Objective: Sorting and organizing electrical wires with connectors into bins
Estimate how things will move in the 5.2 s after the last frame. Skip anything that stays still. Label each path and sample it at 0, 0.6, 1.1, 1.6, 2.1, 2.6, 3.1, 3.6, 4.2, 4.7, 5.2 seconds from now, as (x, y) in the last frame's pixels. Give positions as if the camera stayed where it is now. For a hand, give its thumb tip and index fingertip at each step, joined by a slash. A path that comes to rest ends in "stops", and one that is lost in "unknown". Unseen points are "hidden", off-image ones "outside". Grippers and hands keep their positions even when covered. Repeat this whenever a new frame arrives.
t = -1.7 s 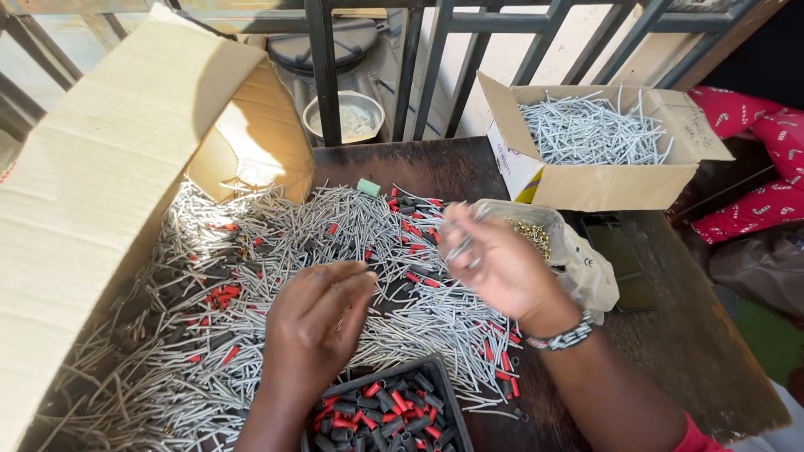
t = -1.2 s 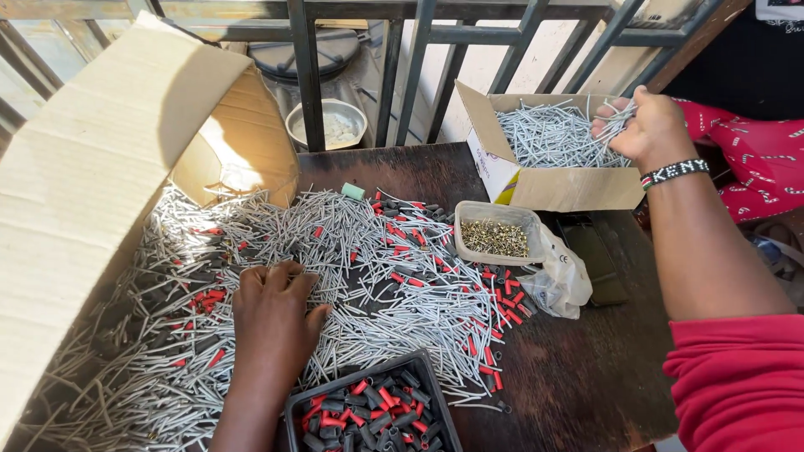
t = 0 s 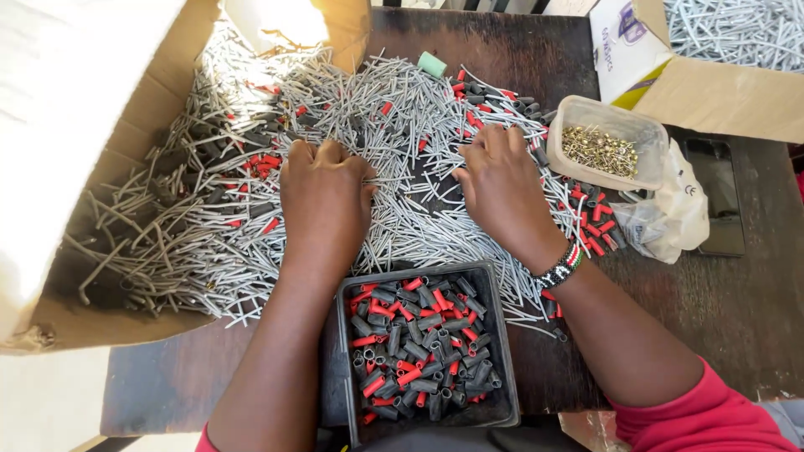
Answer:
bunch of short grey wires: hidden (458, 161) (469, 153) (451, 178) (513, 136) (470, 206) (462, 211) (454, 216) (503, 166) (520, 160) outside
left hand: (369, 190)/(367, 184) (392, 178)/(390, 175) (433, 170)/(431, 165) (440, 170)/(440, 159) (404, 214)/(405, 188) (401, 220)/(409, 212) (406, 204)/(404, 200) (410, 192)/(404, 186) (408, 187)/(406, 182) stops
right hand: (458, 176)/(464, 154) (468, 163)/(468, 163) (477, 151)/(465, 147) (460, 162)/(433, 155) (502, 129)/(495, 151) (450, 209)/(443, 212) (440, 241)/(441, 215) (439, 225)/(451, 215) (499, 149)/(488, 156) (530, 129)/(512, 139) outside

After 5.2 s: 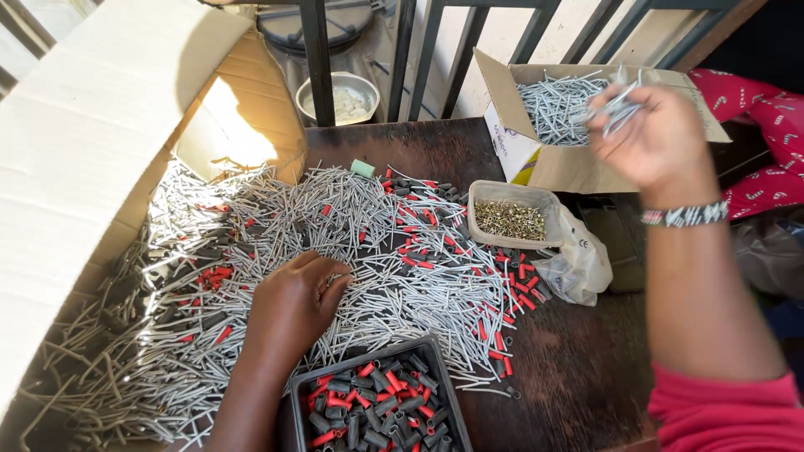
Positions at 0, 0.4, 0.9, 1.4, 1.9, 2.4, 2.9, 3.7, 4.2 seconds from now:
bunch of short grey wires: (612, 108) (648, 94) hidden hidden hidden hidden hidden hidden hidden
bunch of short grey wires: hidden hidden hidden hidden hidden (383, 276) (387, 278) (342, 257) (340, 264)
left hand: (347, 279)/(347, 271) (355, 297)/(348, 266) (345, 291)/(343, 280) (330, 267)/(332, 270) (349, 270)/(345, 275) (367, 283)/(375, 286) (378, 287)/(383, 288) (346, 262)/(349, 267) (341, 263)/(356, 248)
right hand: (626, 100)/(614, 93) (695, 69)/(681, 82) (611, 113)/(611, 111) (429, 334)/(418, 285) (411, 294)/(408, 290) (423, 244)/(426, 241) (398, 263)/(397, 260) (393, 318)/(397, 272) (413, 276)/(411, 271)

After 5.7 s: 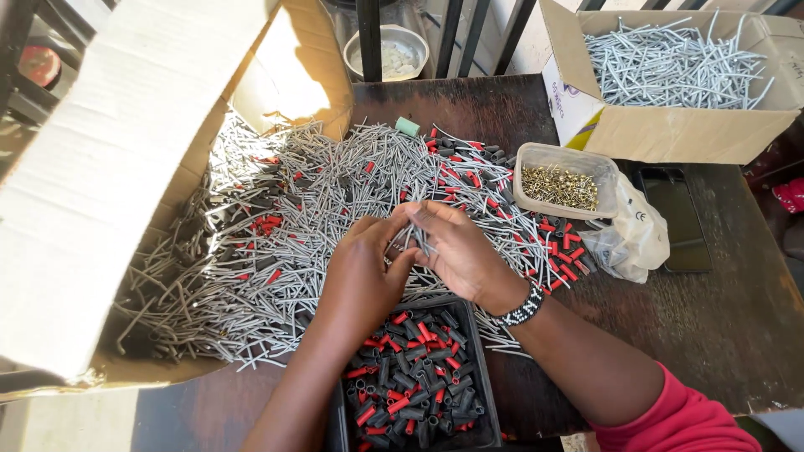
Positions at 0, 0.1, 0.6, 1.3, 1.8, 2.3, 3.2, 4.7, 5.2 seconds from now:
bunch of short grey wires: (415, 236) (417, 228) (660, 67) hidden hidden hidden hidden hidden hidden
bunch of short grey wires: hidden hidden hidden hidden hidden hidden hidden (423, 231) (423, 206)
left hand: (412, 249)/(409, 221) (403, 248)/(405, 213) (312, 288)/(308, 258) (313, 292)/(329, 266) (434, 251)/(413, 195) (432, 246)/(432, 220) (388, 233)/(386, 233) (295, 222)/(313, 229) (354, 253)/(327, 270)
right hand: (412, 205)/(398, 211) (420, 198)/(408, 205) (686, 30)/(665, 36) (771, 8)/outside (436, 245)/(423, 244) (654, 69)/(647, 74) (451, 216)/(444, 217) (414, 242)/(413, 236) (423, 208)/(421, 213)

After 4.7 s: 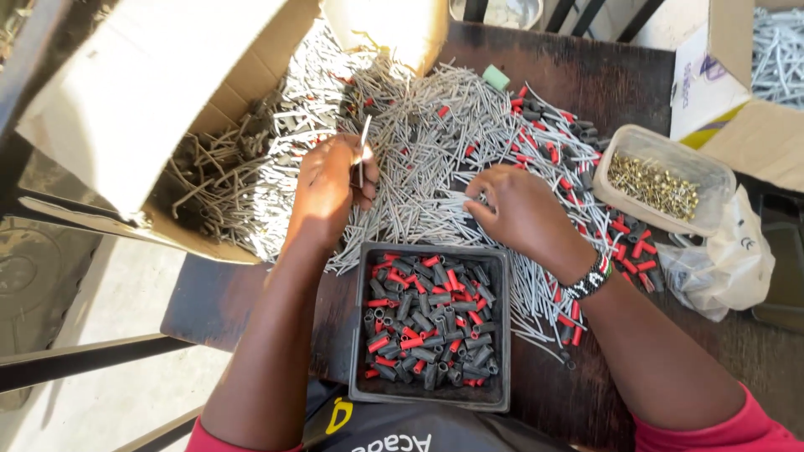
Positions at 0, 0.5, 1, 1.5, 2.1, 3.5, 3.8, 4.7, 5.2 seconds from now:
bunch of short grey wires: (482, 198) (491, 170) (507, 173) (503, 201) (470, 192) (608, 117) outside hidden hidden
left hand: (358, 150)/(373, 162) (406, 199)/(375, 209) (397, 211)/(380, 221) (410, 194)/(410, 196) (481, 197)/(477, 188) (454, 205)/(451, 154) (420, 216)/(428, 181) (409, 233)/(422, 204) (392, 233)/(397, 208)
right hand: (469, 207)/(470, 201) (491, 172)/(486, 177) (511, 157)/(501, 156) (491, 162)/(480, 171) (487, 165)/(476, 202) (585, 117)/(581, 122) outside (545, 173)/(537, 175) (504, 242)/(519, 210)

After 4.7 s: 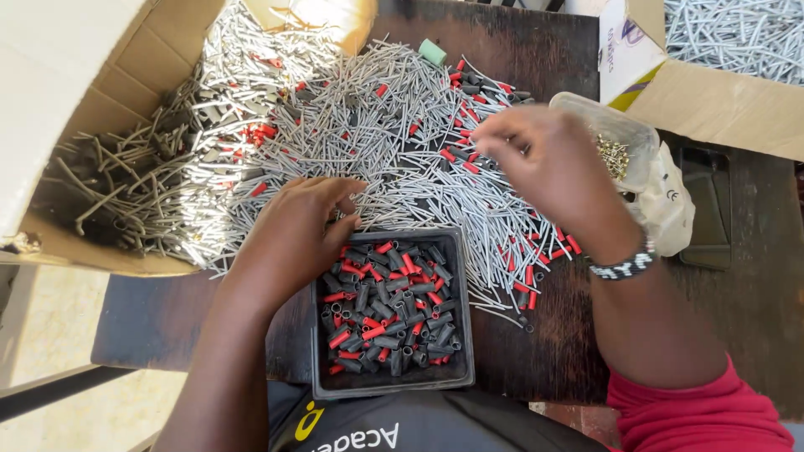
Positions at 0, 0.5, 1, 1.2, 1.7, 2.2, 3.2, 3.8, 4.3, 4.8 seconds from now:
bunch of short grey wires: hidden hidden (439, 197) (445, 198) (462, 178) (495, 150) (456, 152) (448, 161) (453, 162) (604, 75)
left hand: (355, 219)/(366, 187) (337, 221)/(340, 194) (342, 221)/(344, 195) (347, 220)/(349, 195) (354, 224)/(357, 197) (368, 226)/(370, 200) (444, 183)/(464, 179) (430, 190)/(444, 183) (441, 195)/(444, 181) (380, 191)/(377, 164)
right hand: (483, 143)/(476, 146) (454, 217)/(465, 184) (440, 215)/(449, 193) (436, 213)/(448, 193) (450, 189)/(453, 184) (489, 157)/(490, 138) (474, 133)/(473, 119) (450, 148)/(442, 131) (440, 156)/(445, 138) (624, 64)/(617, 47)

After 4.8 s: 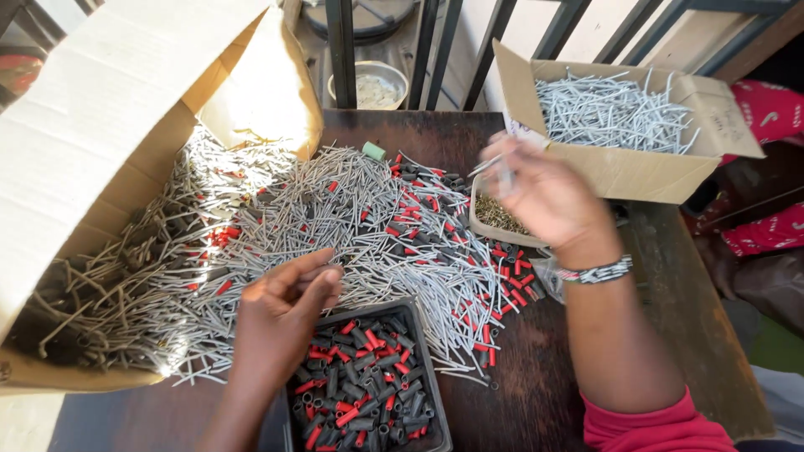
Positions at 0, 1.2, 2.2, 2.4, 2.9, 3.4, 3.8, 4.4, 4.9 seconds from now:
left hand: (333, 277)/(330, 253) (310, 300)/(310, 277) (303, 307)/(306, 284) (301, 306)/(304, 282) (296, 305)/(297, 283) (271, 303)/(271, 288) (257, 302)/(255, 296) (266, 296)/(267, 294) (268, 297)/(271, 297)
right hand: (509, 158)/(503, 146) (433, 248)/(432, 246) (409, 254)/(406, 254) (413, 248)/(401, 252) (406, 263)/(403, 262) (409, 264)/(409, 260) (412, 264)/(411, 262) (418, 221)/(413, 213) (414, 212)/(410, 211)

